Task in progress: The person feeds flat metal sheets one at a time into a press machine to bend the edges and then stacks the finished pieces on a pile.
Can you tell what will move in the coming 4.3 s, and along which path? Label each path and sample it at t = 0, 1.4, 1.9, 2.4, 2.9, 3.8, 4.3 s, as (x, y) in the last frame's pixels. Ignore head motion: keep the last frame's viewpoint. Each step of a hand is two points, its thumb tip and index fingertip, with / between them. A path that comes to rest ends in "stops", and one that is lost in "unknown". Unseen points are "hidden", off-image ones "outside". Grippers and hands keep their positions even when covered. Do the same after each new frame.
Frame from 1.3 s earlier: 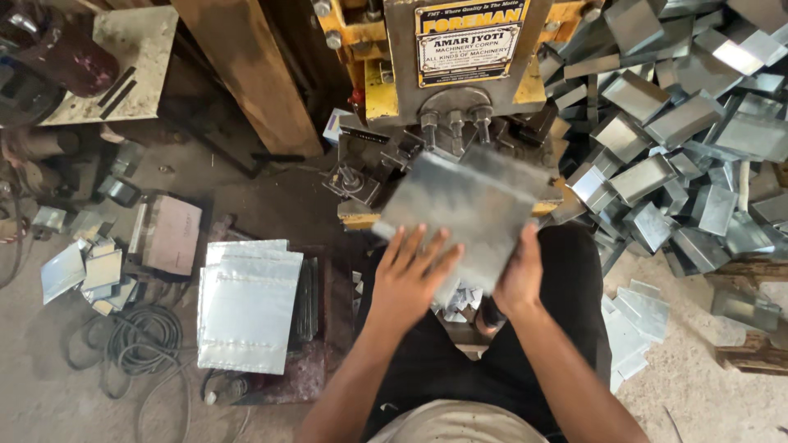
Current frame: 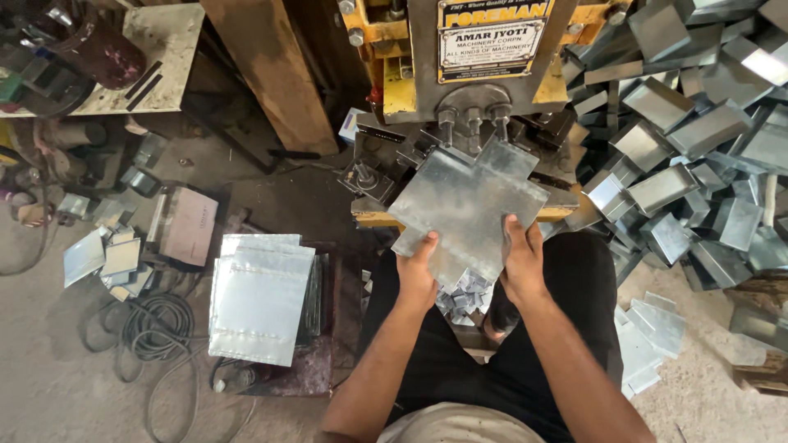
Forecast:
flat metal sheet: (469, 213) (495, 233) hidden hidden hidden hidden hidden
flat metal sheet: (261, 304) (261, 304) (267, 293) (270, 295) (273, 259) (472, 217) (475, 206)
left hand: (433, 236)/(422, 221) (387, 268)/(419, 263) (310, 288)/(288, 269) (311, 294)/(298, 281) (251, 293)/(241, 280) (456, 316)/(454, 256) (448, 245)/(468, 220)
right hand: (510, 217)/(506, 199) (543, 244)/(538, 236) unknown

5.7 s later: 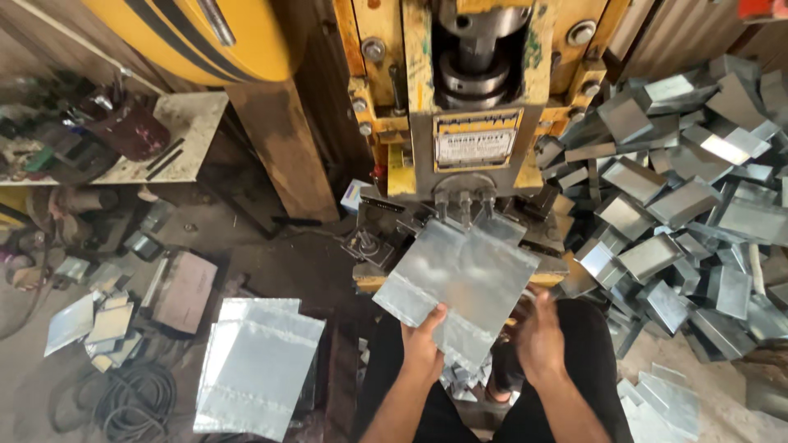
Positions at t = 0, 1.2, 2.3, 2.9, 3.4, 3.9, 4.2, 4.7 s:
flat metal sheet: (458, 285) (470, 271) (471, 271) (484, 263) (564, 331) (644, 400) hidden hidden
flat metal sheet: (266, 372) (266, 372) (266, 372) (266, 372) (284, 356) (320, 339) (402, 342) (498, 320)
left hand: (443, 308)/(423, 286) (458, 348)/(468, 301) (436, 296)/(425, 284) (417, 292)/(424, 284) (312, 368)/(310, 352) (282, 362)/(277, 351) (338, 351)/(334, 347) (425, 296)/(416, 268)
right hand: (527, 294)/(520, 278) (499, 291)/(502, 273) (503, 287)/(505, 271) (521, 290)/(522, 277) unknown

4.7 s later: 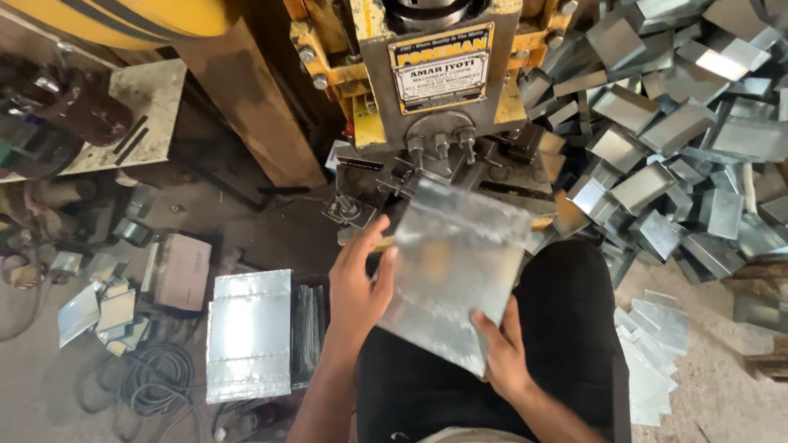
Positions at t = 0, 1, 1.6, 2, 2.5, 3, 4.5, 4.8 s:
flat metal sheet: (453, 271) (440, 236) (438, 284) (437, 250) (433, 242) (434, 309) (427, 265) (439, 261)
left hand: (395, 254)/(384, 225) (429, 272)/(452, 249) (409, 321)/(406, 302) (422, 275)/(403, 250) (419, 260)/(400, 243) (362, 351)/(403, 300) (402, 320)/(397, 300) (411, 298)/(403, 277)
right hand: (479, 311)/(487, 288) (472, 259)/(478, 239) (479, 302)/(473, 290) (483, 242)/(478, 230) (512, 242)/(532, 221) (491, 301)/(500, 275) (475, 298)/(469, 280) (483, 278)/(485, 257)

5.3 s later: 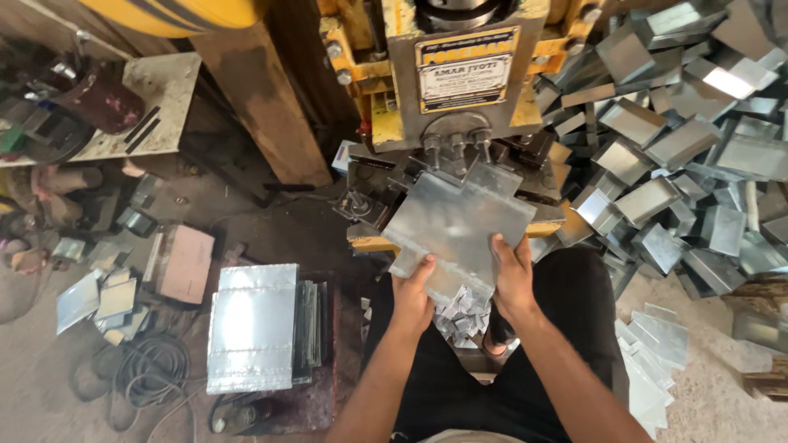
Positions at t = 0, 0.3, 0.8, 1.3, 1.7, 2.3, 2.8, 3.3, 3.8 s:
flat metal sheet: (461, 231) (457, 227) (457, 224) (461, 229) (455, 226) (644, 292) (650, 314) (660, 345) (674, 391)
flat metal sheet: (252, 327) (252, 327) (252, 327) (252, 327) (252, 327) (252, 327) (257, 314) (248, 322) (376, 287)
left hand: (432, 260)/(422, 242) (432, 261)/(421, 244) (430, 262)/(420, 247) (431, 262)/(421, 248) (426, 254)/(422, 238) (273, 290)/(229, 298) (313, 280)/(280, 264) (291, 268)/(284, 254) (276, 276)/(259, 271)
right hand: (498, 237)/(500, 218) (497, 238)/(501, 220) (496, 241)/(502, 222) (497, 241)/(503, 222) (496, 235)/(501, 219) (701, 319)/(699, 307) (721, 353)/(702, 346) (666, 290)/(662, 282) (450, 334)/(452, 287)

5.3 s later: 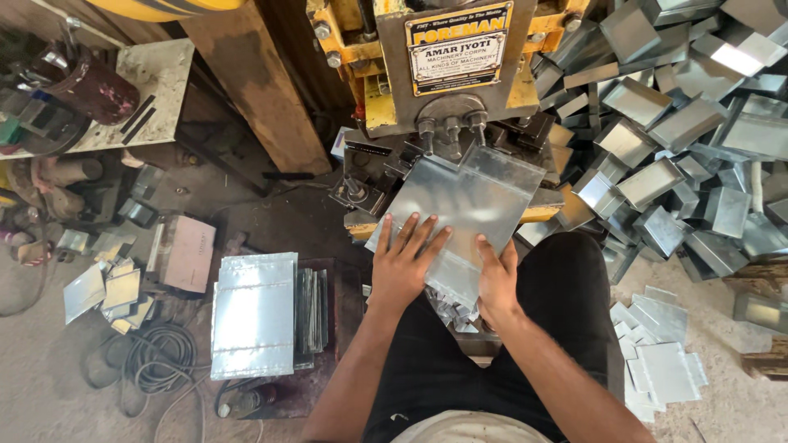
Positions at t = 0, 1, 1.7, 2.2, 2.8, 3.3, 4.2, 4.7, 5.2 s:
flat metal sheet: (458, 221) (441, 264) (448, 224) (438, 218) (464, 250) (469, 209) (449, 258) (462, 204) (454, 211)
left hand: (426, 251)/(447, 228) (425, 302)/(418, 281) (439, 247)/(434, 232) (426, 250)/(418, 236) (446, 364)/(473, 338) (432, 274)/(457, 235) (420, 309)/(416, 289) (438, 248)/(437, 237) (429, 248)/(425, 234)
right hand: (481, 239)/(482, 224) (490, 274)/(495, 255) (502, 216)/(509, 197) (516, 221)/(516, 207) (496, 282)/(504, 267) (491, 219)/(500, 201) (491, 296)/(492, 292) (502, 222)/(506, 202) (497, 222)/(499, 207)

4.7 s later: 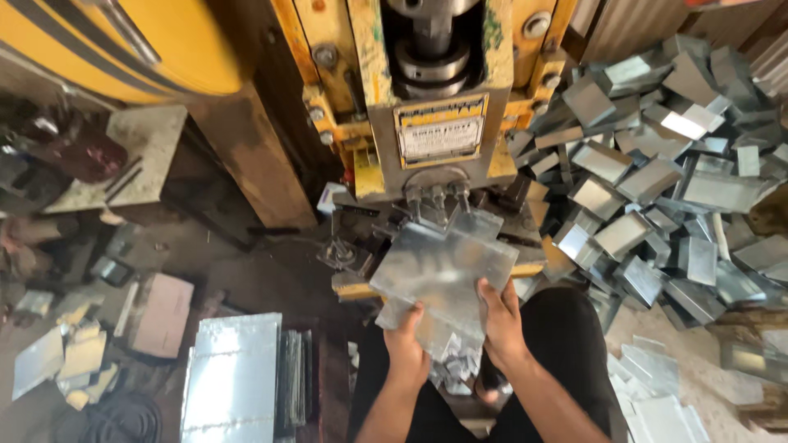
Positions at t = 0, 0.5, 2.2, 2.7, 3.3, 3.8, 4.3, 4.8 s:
flat metal sheet: (443, 273) (439, 279) outside (645, 415) stops
flat metal sheet: (232, 381) (232, 381) (242, 346) (229, 372) (476, 332) (461, 290) (454, 289) (450, 290)
left hand: (424, 311)/(422, 299) (414, 310)/(410, 297) (285, 338)/(262, 323) (214, 377)/(203, 372) (403, 270)/(396, 256) (466, 365)/(463, 313) (432, 321)/(449, 300) (427, 316)/(446, 297)
right hand: (483, 283)/(485, 263) (478, 283)/(478, 267) outside (690, 400)/(688, 392) (507, 368)/(500, 335) (470, 315)/(476, 291) (466, 313)/(476, 289) (462, 312)/(473, 287)

